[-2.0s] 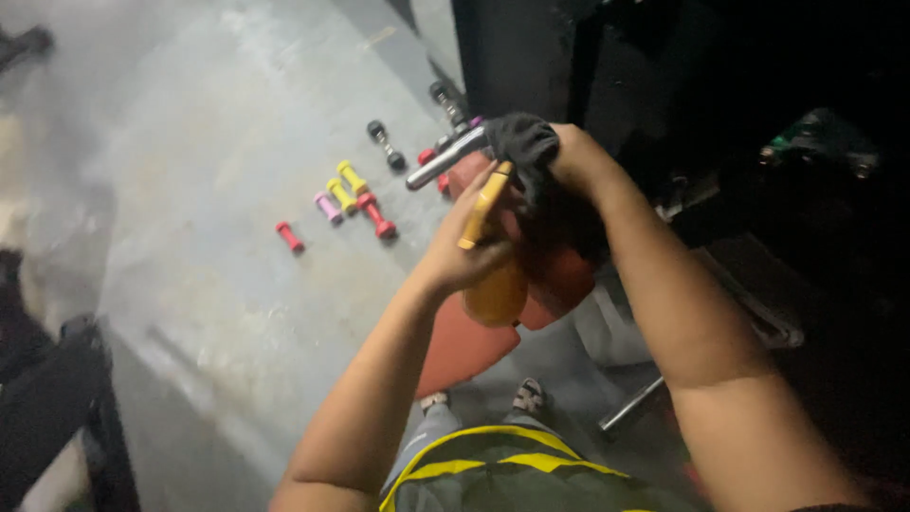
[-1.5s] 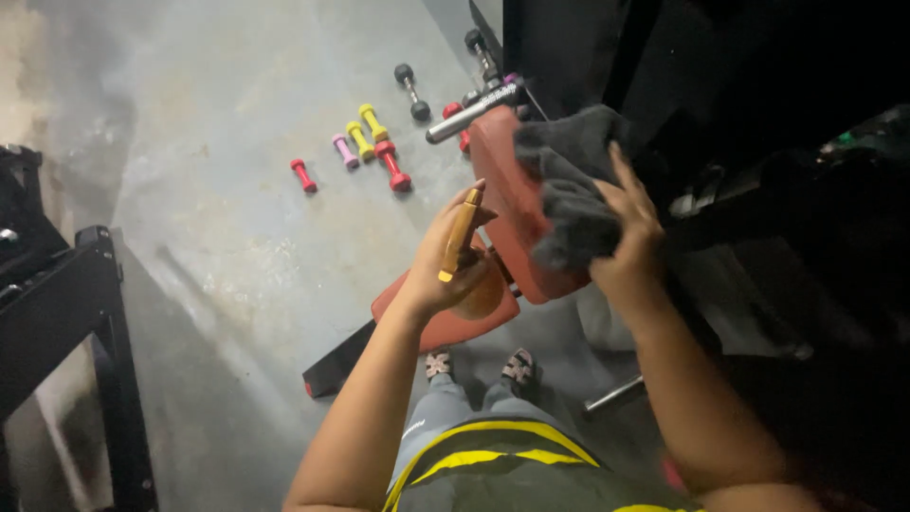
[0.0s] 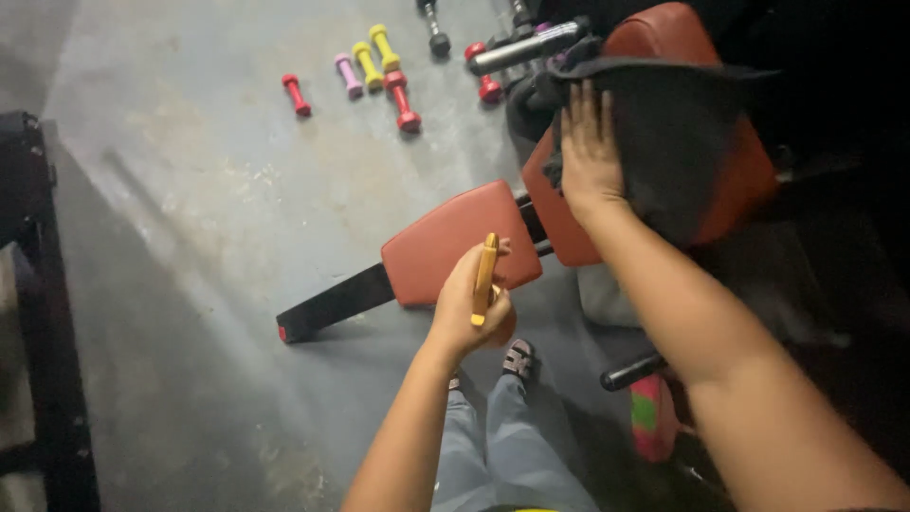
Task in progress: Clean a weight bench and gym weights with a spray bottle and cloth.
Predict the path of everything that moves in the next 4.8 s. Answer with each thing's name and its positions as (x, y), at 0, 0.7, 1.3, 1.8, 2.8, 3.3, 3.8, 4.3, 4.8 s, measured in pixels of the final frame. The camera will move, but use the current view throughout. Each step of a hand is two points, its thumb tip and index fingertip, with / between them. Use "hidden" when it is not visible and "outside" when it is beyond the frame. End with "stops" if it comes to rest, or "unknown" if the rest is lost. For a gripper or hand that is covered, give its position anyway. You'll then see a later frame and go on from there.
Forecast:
orange spray bottle: (489, 296) (466, 305) (469, 310) (483, 310) (517, 335) (514, 328) (498, 310) (470, 307) (449, 331)
dark gray cloth: (657, 142) (536, 278) (554, 233) (607, 100) (611, 190) (586, 209) (649, 151) (571, 141) (556, 255)
left hand: (501, 295)/(503, 248) (478, 304)/(468, 255) (487, 299)/(482, 254) (501, 299)/(497, 253) (545, 305)/(549, 264) (537, 288)/(531, 260) (523, 266)/(513, 231) (490, 279)/(475, 244) (473, 311)/(464, 278)
right hand: (570, 146)/(564, 103) (535, 236)/(535, 221) (555, 251)/(551, 194) (593, 185)/(591, 146) (655, 198)/(653, 178) (612, 226)/(593, 219) (595, 195)/(586, 155) (540, 140)/(541, 106) (534, 233)/(527, 221)

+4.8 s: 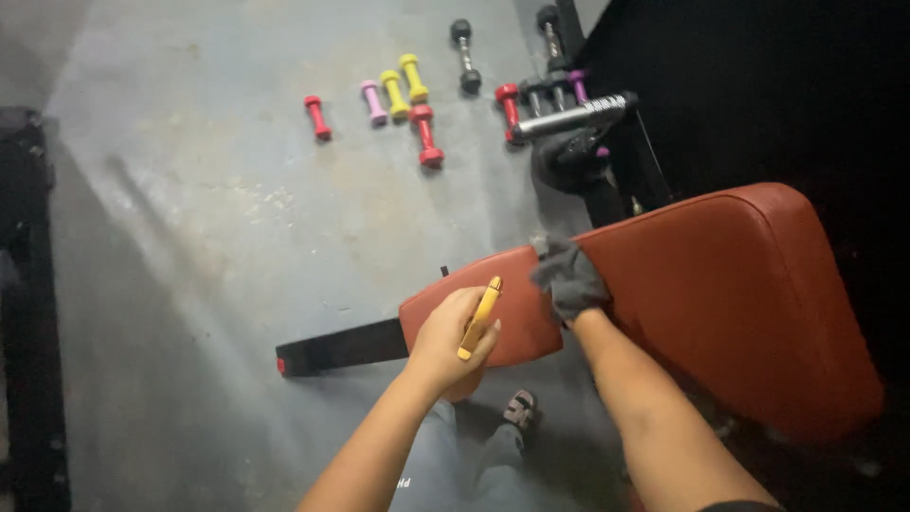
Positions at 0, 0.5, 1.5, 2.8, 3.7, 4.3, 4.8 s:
orange spray bottle: (472, 338) (487, 329) (571, 330) (562, 292) (539, 280) (545, 277) (544, 274)
dark gray cloth: (569, 279) (599, 407) (645, 333) (629, 348) (654, 226) (612, 282) (601, 326)
left hand: (497, 324)/(492, 293) (512, 328)/(522, 293) (594, 333)/(602, 301) (575, 294)/(579, 264) (546, 285)/(558, 254) (551, 277)/(559, 247) (549, 279)/(559, 246)
right hand: (552, 256)/(546, 243) (622, 408)/(622, 398) (647, 315)/(672, 310) (676, 359)/(675, 340) (608, 235)/(623, 219) (608, 293)/(614, 286) (578, 348)/(588, 334)

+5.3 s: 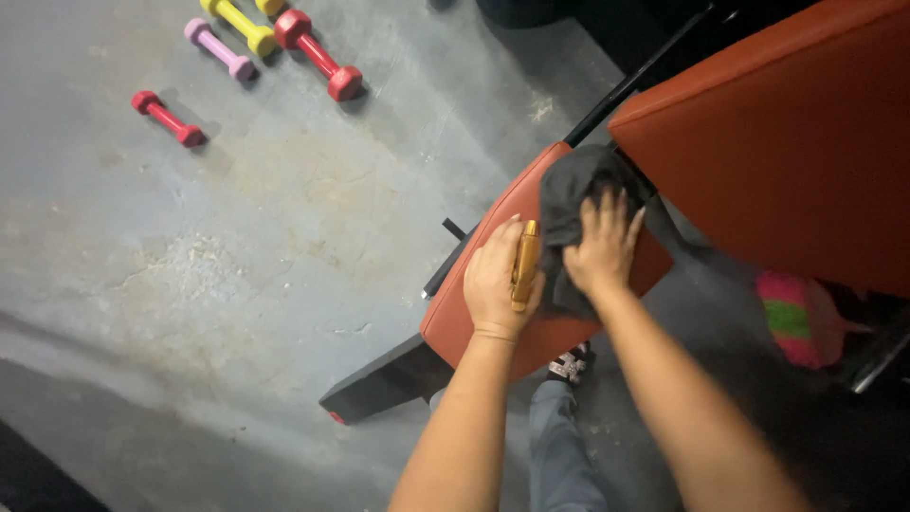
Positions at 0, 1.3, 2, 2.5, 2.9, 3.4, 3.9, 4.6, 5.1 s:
orange spray bottle: (523, 270) (522, 277) (532, 287) (513, 341) (449, 411) (440, 423) (459, 422) (518, 350) (512, 355)
dark gray cloth: (580, 213) (529, 184) (601, 301) (584, 279) (523, 261) (551, 245) (508, 304) (629, 272) (517, 394)
left hand: (533, 270)/(520, 225) (538, 273)/(524, 225) (536, 275)/(538, 240) (521, 319)/(513, 289) (458, 392)/(450, 362) (449, 397)/(438, 372) (465, 391)/(456, 366) (526, 333)/(523, 309) (518, 343)/(511, 308)
right hand: (571, 243)/(589, 196) (530, 200)/(529, 166) (589, 352)/(598, 323) (594, 259)/(611, 232) (511, 295)/(500, 281) (556, 241)/(534, 225) (499, 334)/(488, 324) (666, 265)/(693, 270) (511, 397)/(527, 379)

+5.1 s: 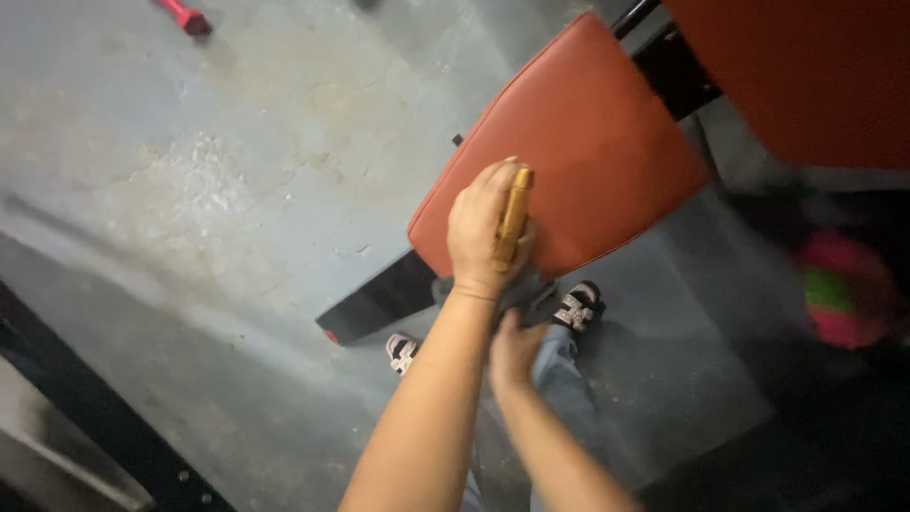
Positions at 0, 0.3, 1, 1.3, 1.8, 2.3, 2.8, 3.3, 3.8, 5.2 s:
orange spray bottle: (512, 225) (499, 240) (431, 270) (415, 277) (414, 307) (330, 374) (301, 391) (283, 397) (283, 395) outside
dark gray cloth: (519, 302) (666, 172) (488, 179) (503, 141) (448, 197) (442, 212) (359, 294) (333, 316) (434, 210) outside
left hand: (522, 215)/(517, 166) (511, 237)/(503, 185) (443, 258)/(424, 221) (430, 269)/(410, 232) (427, 301)/(402, 269) (340, 366)/(311, 339) (311, 381)/(284, 358) (292, 388)/(265, 369) (293, 387)/(264, 362) outside
right hand: (512, 302)/(532, 289) (621, 167)/(645, 146) (482, 241)/(449, 207) (520, 179)/(504, 136) (442, 219)/(425, 189) (412, 242)/(399, 215) (358, 346)/(343, 330) (340, 363)/(330, 353) (441, 266)/(430, 252) unknown

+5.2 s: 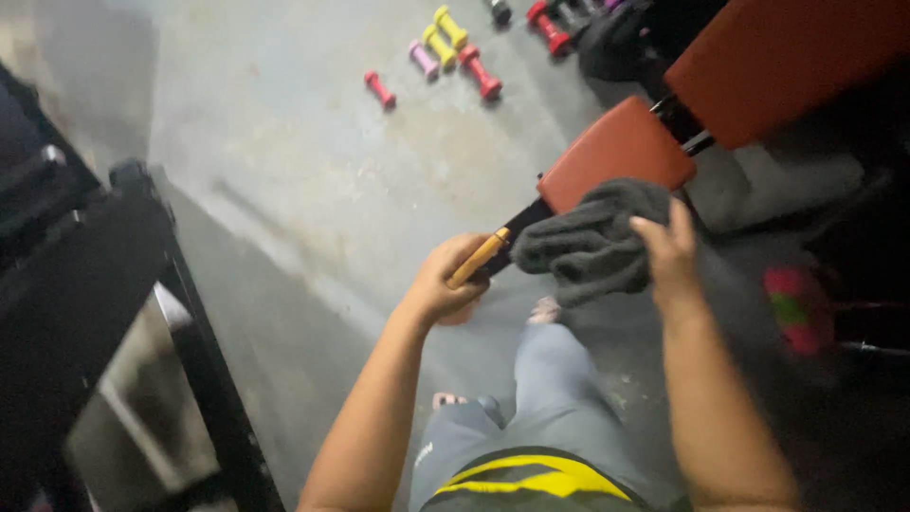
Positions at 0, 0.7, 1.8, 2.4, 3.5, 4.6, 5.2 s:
orange spray bottle: (468, 279) (602, 223) outside outside (652, 154) (677, 152) (677, 152)
dark gray cloth: (594, 242) (760, 213) (674, 167) (663, 176) (646, 239) (645, 89) (640, 89)
metal spring collar clip: hidden hidden outside outside outside (645, 40) (629, 53)
left hand: (483, 283)/(493, 243) (588, 230)/(629, 188) (601, 7)/outside (617, 67)/(654, 47) (610, 213)/(658, 171) (645, 48)/(639, 17) (635, 68)/(629, 17)
right hand: (641, 222)/(646, 192) (790, 220)/(836, 173) (699, 189)/(743, 186) (662, 188)/(684, 190) (657, 255)/(668, 261) (667, 91)/(676, 99) (660, 87)/(673, 98)

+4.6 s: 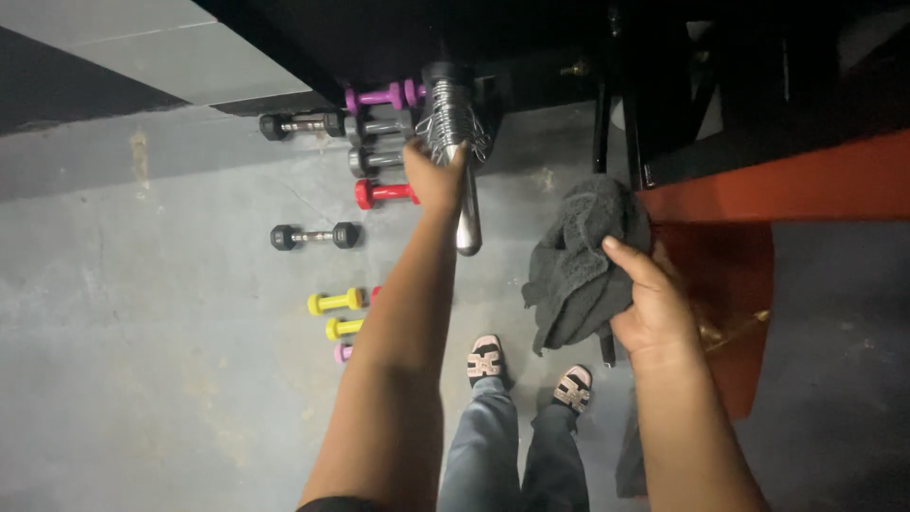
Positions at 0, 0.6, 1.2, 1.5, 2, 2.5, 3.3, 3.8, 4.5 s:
dark gray cloth: (583, 260) (579, 267) (578, 274) (567, 296) outside hidden hidden hidden hidden
metal spring collar clip: (449, 135) (455, 157) (462, 231) (447, 241) (553, 373) hidden hidden hidden hidden
left hand: (464, 146)/(421, 140) (480, 160)/(413, 147) (490, 239)/(436, 215) (474, 251)/(416, 218) (675, 491)/(559, 424) unknown
right hand: (610, 244)/(612, 211) (598, 250)/(609, 214) (600, 255)/(609, 214) (604, 280)/(607, 233) outside unknown

